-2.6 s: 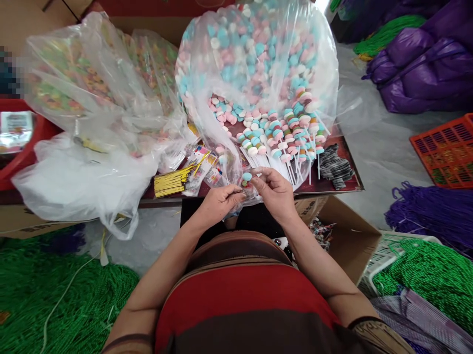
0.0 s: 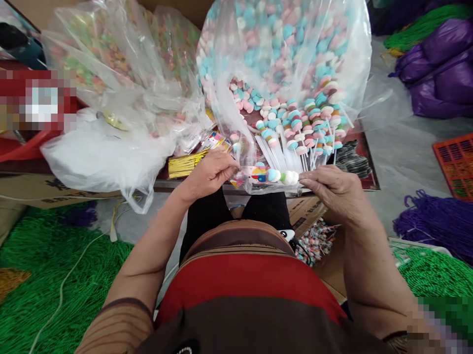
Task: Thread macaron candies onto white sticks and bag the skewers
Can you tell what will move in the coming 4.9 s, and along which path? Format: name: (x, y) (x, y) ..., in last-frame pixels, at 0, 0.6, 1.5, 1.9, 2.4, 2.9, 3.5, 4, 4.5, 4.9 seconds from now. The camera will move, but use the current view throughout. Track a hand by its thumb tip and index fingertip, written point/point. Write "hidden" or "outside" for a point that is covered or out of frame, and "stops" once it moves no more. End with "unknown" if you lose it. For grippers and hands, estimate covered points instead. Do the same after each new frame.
macaron candy skewer with white end candy: (275, 176) (266, 164) (249, 163) (225, 147) (230, 150) (247, 136) (245, 144) (238, 147) (272, 170) (250, 166)
clear printed candy sleeve: (250, 176) (250, 162) (244, 168) (220, 142) (230, 150) (247, 136) (243, 141) (237, 142) (273, 167) (251, 165)
left hand: (240, 170)/(239, 173) (253, 160)/(258, 149) (254, 164)/(246, 142) (248, 132)/(238, 149) (234, 147)/(239, 127) unknown
right hand: (298, 180)/(294, 181) (288, 181)/(283, 180) (278, 183)/(264, 194) (263, 183)/(254, 194) (262, 184)/(247, 192) (268, 177)/(255, 190) (259, 176)/(255, 188) (249, 181)/(247, 193) (260, 177)/(250, 172) (241, 176)/(240, 160)

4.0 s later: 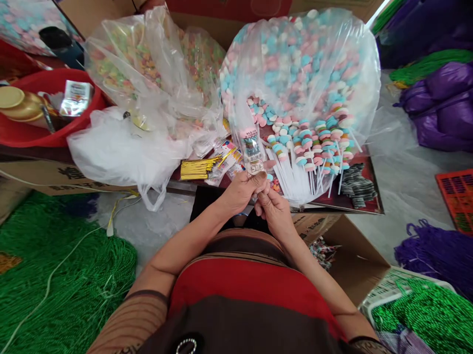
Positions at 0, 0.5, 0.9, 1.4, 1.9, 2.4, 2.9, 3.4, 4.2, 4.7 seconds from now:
macaron candy skewer with white end candy: (253, 157) (285, 183) (265, 177) (195, 141) (193, 143) (198, 138) (205, 132) (228, 141) (248, 148) (242, 136)
clear printed candy sleeve: (252, 153) (287, 181) (266, 176) (195, 139) (192, 142) (197, 136) (204, 130) (229, 140) (249, 147) (242, 134)
gold twist tie: hidden hidden hidden hidden (228, 148) (224, 148) (219, 159) (224, 157) (238, 171) (236, 158)
left hand: (272, 169)/(274, 173) (291, 209)/(272, 222) (259, 194)/(258, 207) (199, 149)/(206, 165) (197, 150)/(204, 164) (206, 145)/(211, 156) (216, 143)/(211, 157) (224, 157)/(224, 161) (239, 165)/(229, 184) (238, 158)/(234, 164)
right hand: (259, 190)/(255, 202) (275, 189)/(261, 182) (256, 185)/(255, 170) (233, 152)/(228, 152) (234, 148)/(232, 152) (231, 150)/(229, 156) (221, 160)/(222, 164) (228, 158)/(227, 168) (232, 168)/(228, 169) (235, 158)/(232, 163)

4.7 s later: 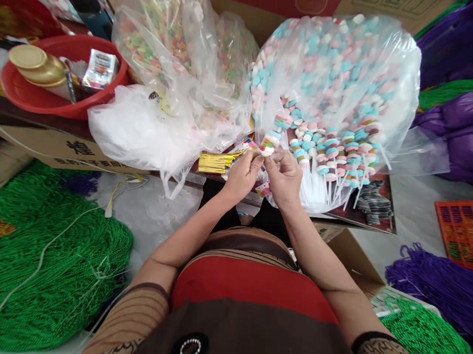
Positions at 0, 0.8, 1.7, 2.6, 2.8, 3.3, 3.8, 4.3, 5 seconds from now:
macaron candy skewer with white end candy: (275, 134) (263, 149) (262, 162) (329, 248) (329, 254) hidden hidden hidden hidden
clear printed candy sleeve: (276, 132) (264, 148) (262, 160) (328, 247) (328, 253) hidden hidden hidden hidden
gold twist tie: (263, 155) hidden hidden (353, 252) hidden hidden hidden hidden hidden
clear printed candy sleeve: hidden hidden hidden hidden (257, 167) (254, 165) (272, 160) (308, 221) (302, 213)
left hand: (265, 156)/(261, 162) (241, 137)/(274, 174) (275, 186)/(259, 146) (284, 211)/(305, 219) (261, 179)/(266, 175) (261, 179)/(258, 170) (275, 158)/(270, 160) (302, 224)/(305, 200) (301, 211)/(291, 215)
right hand: (263, 156)/(257, 160) (273, 154)/(269, 156) (268, 170)/(267, 173) (352, 243)/(351, 250) (348, 248)/(353, 256) (323, 230)/(314, 224) (320, 219)/(310, 211) (309, 223)/(289, 230) (314, 207)/(307, 233)

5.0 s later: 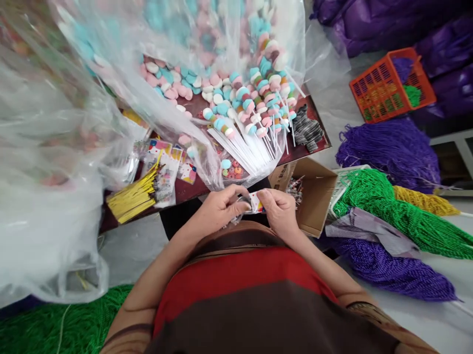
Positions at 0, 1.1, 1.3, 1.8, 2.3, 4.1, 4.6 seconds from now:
macaron candy skewer with white end candy: hidden (260, 169) (260, 169) (260, 169) (260, 169) (260, 169) (276, 169)
clear printed candy sleeve: hidden (260, 169) (260, 169) (260, 169) (260, 169) (260, 169) (276, 169)
clear printed candy sleeve: (250, 204) (294, 166) (293, 165) (305, 169) (294, 171) hidden hidden
left hand: (249, 200)/(245, 204) (290, 169)/(283, 169) (289, 167)/(283, 168) (297, 172)/(295, 173) (289, 171)/(287, 171) unknown
right hand: (257, 190)/(266, 212) (268, 207)/(272, 207) (282, 217)/(284, 215) (287, 222)/(288, 223) unknown

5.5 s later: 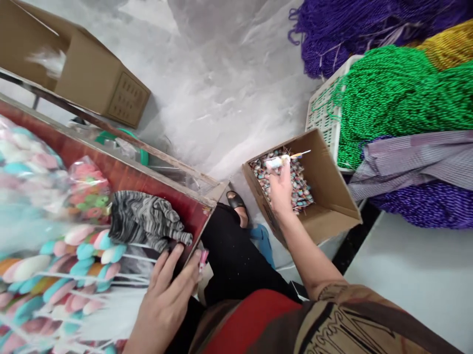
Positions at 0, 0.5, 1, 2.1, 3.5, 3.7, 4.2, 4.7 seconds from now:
clear printed candy sleeve: (202, 260) (210, 267) outside outside outside outside outside outside
left hand: (189, 280)/(206, 270) (199, 280)/(206, 275) outside outside outside outside outside outside
right hand: (270, 172)/(282, 156) (271, 214)/(263, 204) outside outside outside outside outside outside

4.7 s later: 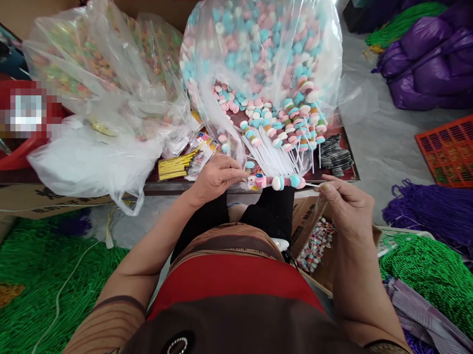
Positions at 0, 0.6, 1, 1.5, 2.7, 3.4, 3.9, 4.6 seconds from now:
clear printed candy sleeve: (255, 181) (253, 191) (252, 185) (251, 182) (249, 183) (251, 190) (255, 177) (234, 169)
pink and blue macaron candy skewer: (282, 182) (273, 188) (275, 186) (279, 184) (256, 143) (240, 146) (249, 137) (285, 151)
left hand: (245, 179)/(248, 179) (250, 200)/(256, 185) (253, 192)/(261, 185) (247, 176)/(243, 179) (244, 177)/(241, 183) (260, 197)/(260, 178) (251, 181)/(238, 190) (223, 158)/(220, 172)
right hand: (319, 185)/(317, 192) (311, 192)/(310, 196) (313, 190)/(312, 196) (320, 189)/(320, 193) (262, 169)/(254, 174) (261, 168)/(251, 171) (263, 169)/(257, 175) (290, 181)/(283, 175)

